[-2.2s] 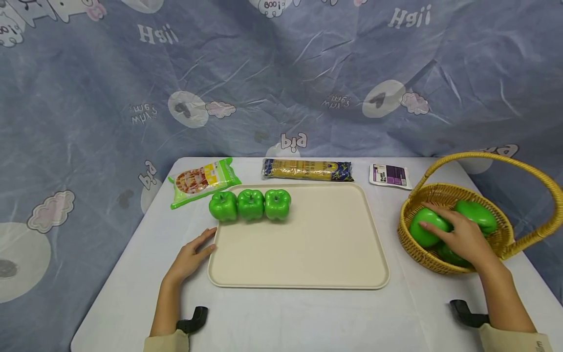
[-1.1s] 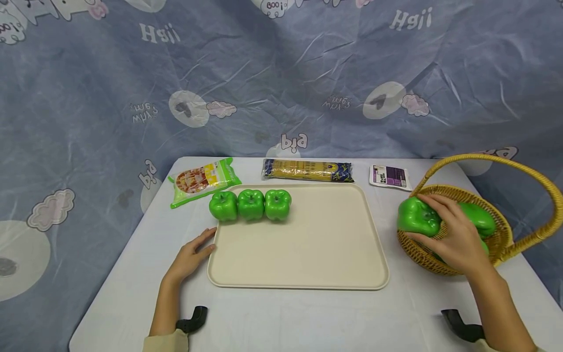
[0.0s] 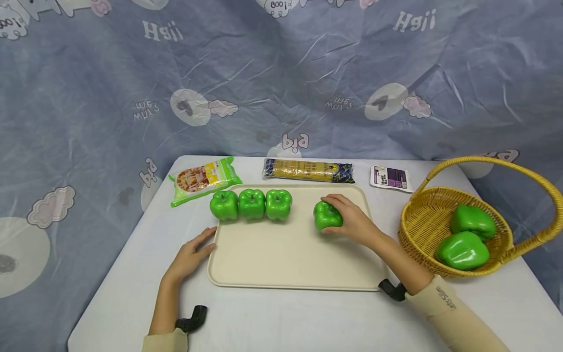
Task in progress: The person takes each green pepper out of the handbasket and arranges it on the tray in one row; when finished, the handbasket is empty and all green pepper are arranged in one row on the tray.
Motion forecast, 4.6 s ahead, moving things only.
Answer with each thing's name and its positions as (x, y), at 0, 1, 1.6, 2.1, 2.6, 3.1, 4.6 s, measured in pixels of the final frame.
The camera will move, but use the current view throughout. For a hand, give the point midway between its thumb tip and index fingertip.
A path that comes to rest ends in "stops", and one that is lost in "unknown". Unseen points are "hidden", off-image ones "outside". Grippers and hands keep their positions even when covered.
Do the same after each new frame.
green bell pepper: (328, 216) (322, 214) (305, 208) stops
green bell pepper: (473, 222) (473, 222) (473, 222) (473, 222) (473, 222) (473, 222) (459, 217)
right hand: (328, 215) (326, 210) (309, 203) (309, 203) (317, 204) (365, 207) (466, 210)

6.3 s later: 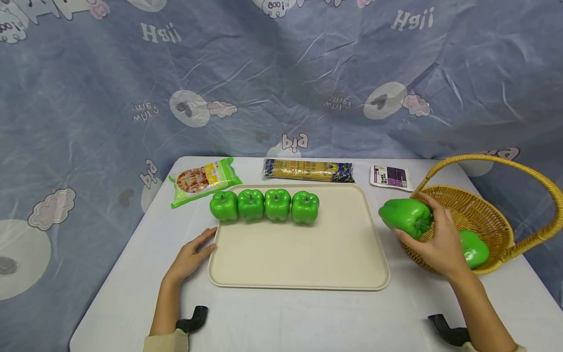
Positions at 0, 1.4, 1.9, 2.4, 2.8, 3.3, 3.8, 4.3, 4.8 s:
green bell pepper: (406, 216) (339, 209) (333, 209) stops
right hand: (416, 214) (342, 207) (337, 204) (337, 202) (337, 203) (338, 202) (338, 203) (360, 205) (445, 217)

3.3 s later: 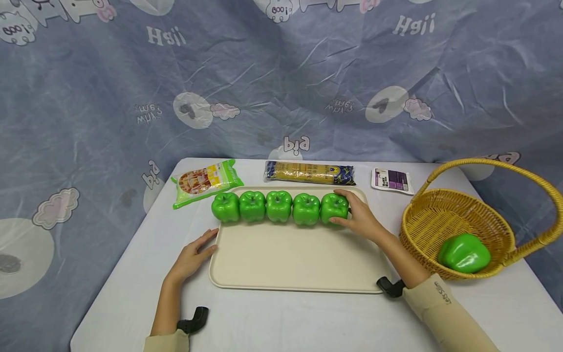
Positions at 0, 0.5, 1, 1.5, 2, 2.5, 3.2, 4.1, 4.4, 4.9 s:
green bell pepper: (464, 253) (464, 253) (464, 253) (464, 253) (459, 251) (446, 236) (448, 235) (444, 234) stops
right hand: (339, 205) (340, 205) (361, 208) (446, 220) (463, 232) (450, 221) (455, 224) (447, 219) stops

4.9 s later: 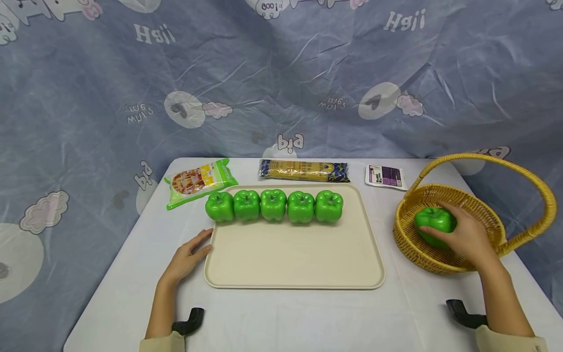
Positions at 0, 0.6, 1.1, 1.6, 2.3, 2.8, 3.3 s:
green bell pepper: (435, 226) (420, 221) (375, 210) (359, 209) stops
right hand: (438, 215) (425, 218) (380, 207) (364, 206) stops

